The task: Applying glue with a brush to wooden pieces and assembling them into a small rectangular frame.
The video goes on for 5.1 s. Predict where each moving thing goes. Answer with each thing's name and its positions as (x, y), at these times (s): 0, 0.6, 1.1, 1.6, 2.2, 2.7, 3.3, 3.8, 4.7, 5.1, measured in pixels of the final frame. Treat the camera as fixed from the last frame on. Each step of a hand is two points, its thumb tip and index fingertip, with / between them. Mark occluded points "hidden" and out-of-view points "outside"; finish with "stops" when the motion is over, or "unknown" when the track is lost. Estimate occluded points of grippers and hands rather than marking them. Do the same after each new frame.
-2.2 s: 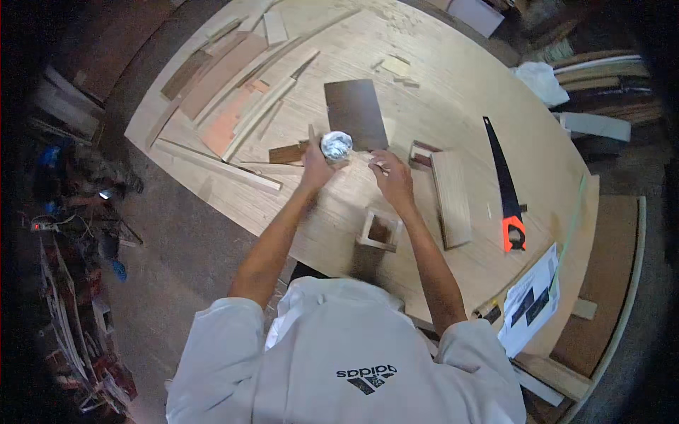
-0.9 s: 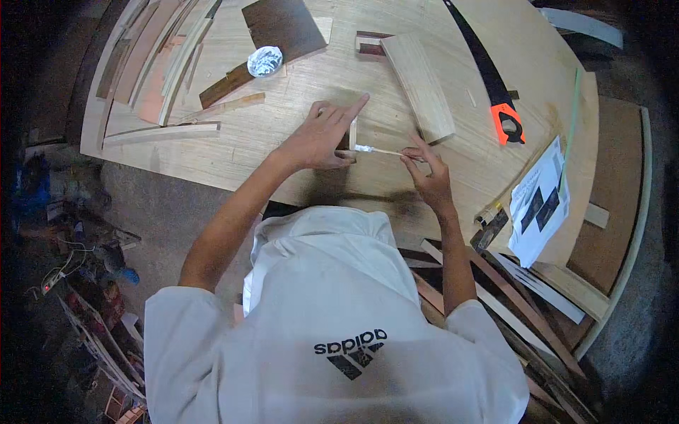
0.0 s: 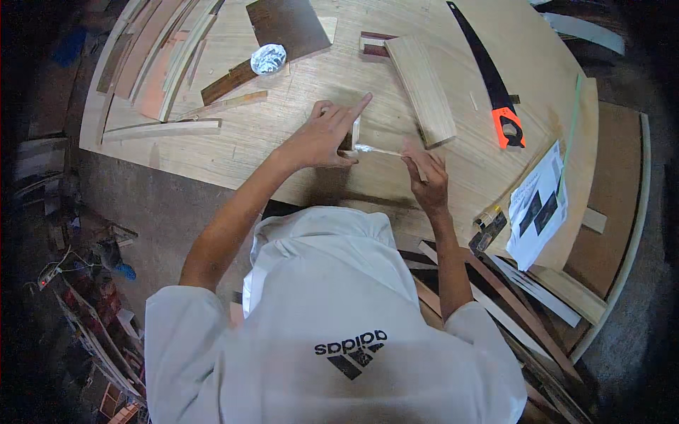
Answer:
thin wooden glue applicator stick: (386, 153) (383, 155) (388, 151) (388, 152) (388, 155) (408, 110) (313, 64) stops
left hand: (351, 162)/(366, 94) (349, 162)/(366, 94) (349, 160)/(367, 95) (351, 162)/(366, 95) (349, 163)/(365, 95) (352, 170)/(347, 94) (341, 171)/(324, 112) (350, 163)/(358, 99) stops
right hand: (407, 160)/(406, 150) (404, 162)/(404, 152) (407, 163)/(405, 153) (410, 164)/(407, 150) (412, 167)/(406, 155) (415, 128)/(430, 109) (341, 64)/(340, 44) (373, 172)/(376, 150) (355, 180)/(360, 155) (354, 178)/(362, 152)

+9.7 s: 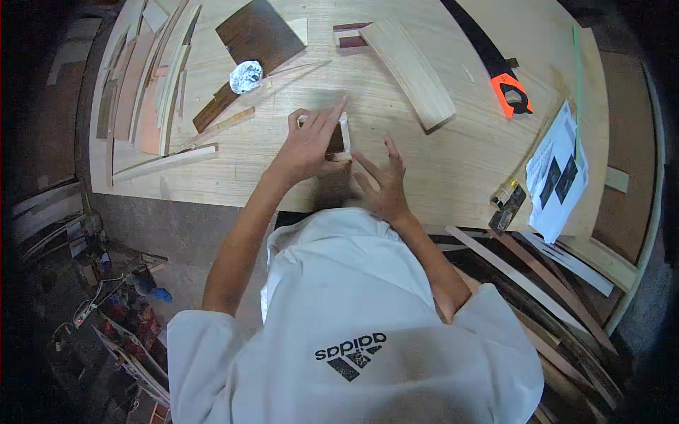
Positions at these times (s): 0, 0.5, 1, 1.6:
thin wooden glue applicator stick: (294, 68) (294, 68) (294, 68) (281, 75)
left hand: (343, 162)/(342, 98) (341, 164)/(341, 98) (267, 102)/(221, 93) (275, 90)/(221, 83)
right hand: (354, 176)/(353, 153) (365, 169)/(356, 152) (328, 88)/(328, 71) (290, 80)/(281, 64)

